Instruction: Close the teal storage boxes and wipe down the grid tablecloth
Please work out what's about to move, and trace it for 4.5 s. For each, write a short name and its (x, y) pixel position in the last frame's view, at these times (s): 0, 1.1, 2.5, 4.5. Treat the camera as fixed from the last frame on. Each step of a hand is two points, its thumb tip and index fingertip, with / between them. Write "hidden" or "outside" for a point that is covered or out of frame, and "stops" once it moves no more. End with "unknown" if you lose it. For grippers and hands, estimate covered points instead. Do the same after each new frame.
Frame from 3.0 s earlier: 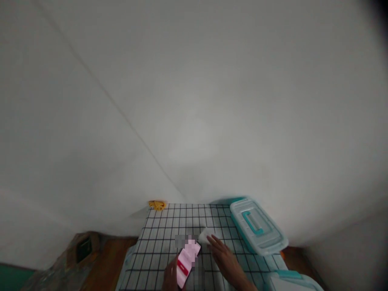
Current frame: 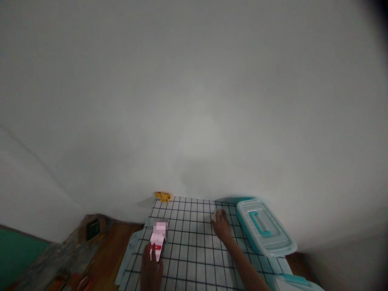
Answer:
white wiping tissue: hidden (212, 209) (242, 259) outside
left hand: (159, 259)/(155, 244) (175, 276)/(181, 258) outside/(181, 273) outside

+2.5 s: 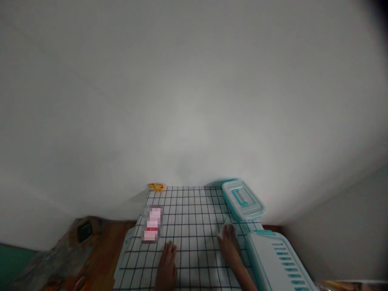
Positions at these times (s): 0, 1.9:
white wiping tissue: (227, 229) (204, 272)
left hand: (170, 263)/(176, 246) outside/(129, 280)
right hand: (219, 239)/(220, 224) outside/(199, 281)

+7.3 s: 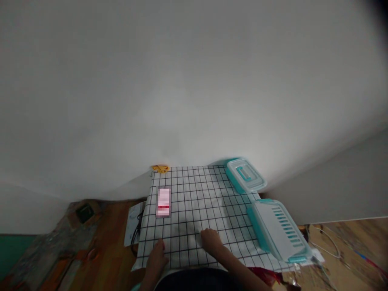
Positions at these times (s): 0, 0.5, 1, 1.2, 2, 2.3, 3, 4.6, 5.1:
smartphone with pink screen: (164, 202) (164, 202) (163, 204) (164, 203) (169, 199) (172, 190) (165, 203) (158, 210) (150, 222)
white wiping tissue: hidden (199, 203) (218, 188) (205, 189) (207, 189) (192, 205) (186, 192) (210, 176) (161, 194)
left hand: (161, 261)/(165, 250) (161, 256)/(164, 252) (164, 218)/(156, 208) (168, 216)/(156, 207) (172, 212)/(161, 201) (176, 205)/(163, 190) (168, 215)/(158, 206) (162, 219)/(153, 213) (155, 230)/(145, 226)

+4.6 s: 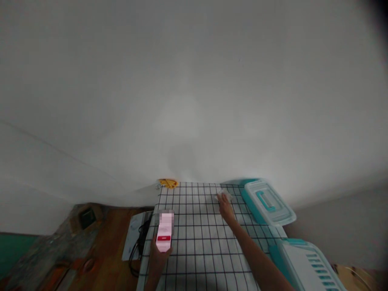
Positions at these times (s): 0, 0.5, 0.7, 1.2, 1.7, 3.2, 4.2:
smartphone with pink screen: (164, 232) (154, 248) (154, 251) (169, 226) (169, 221) stops
white wiping tissue: (223, 196) (168, 213) (174, 206) (240, 208) (233, 231) (230, 236) (257, 240)
left hand: (168, 246)/(158, 235) (160, 260)/(148, 251) (158, 264)/(148, 253) (169, 241)/(162, 229) (170, 234)/(162, 223) (165, 245)/(161, 233) (171, 264)/(174, 259)
right hand: (214, 205)/(214, 196) (170, 228)/(161, 223) (175, 221)/(169, 214) (231, 215)/(230, 204) (235, 249)/(229, 229) (235, 255)/(224, 236) (258, 253)/(252, 235)

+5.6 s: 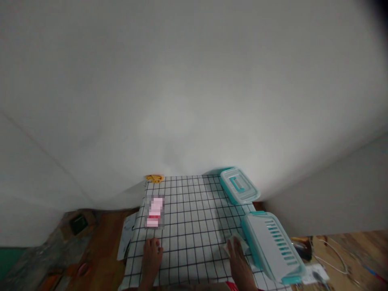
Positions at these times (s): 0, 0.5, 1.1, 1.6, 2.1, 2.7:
white wiping tissue: (235, 244) (235, 242) (235, 240) (183, 231) (193, 240) (197, 238)
left hand: (157, 247)/(159, 246) (157, 247)/(160, 246) (154, 248)/(158, 244) (141, 263)/(144, 260) (144, 261)/(146, 258) (182, 232)/(189, 233)

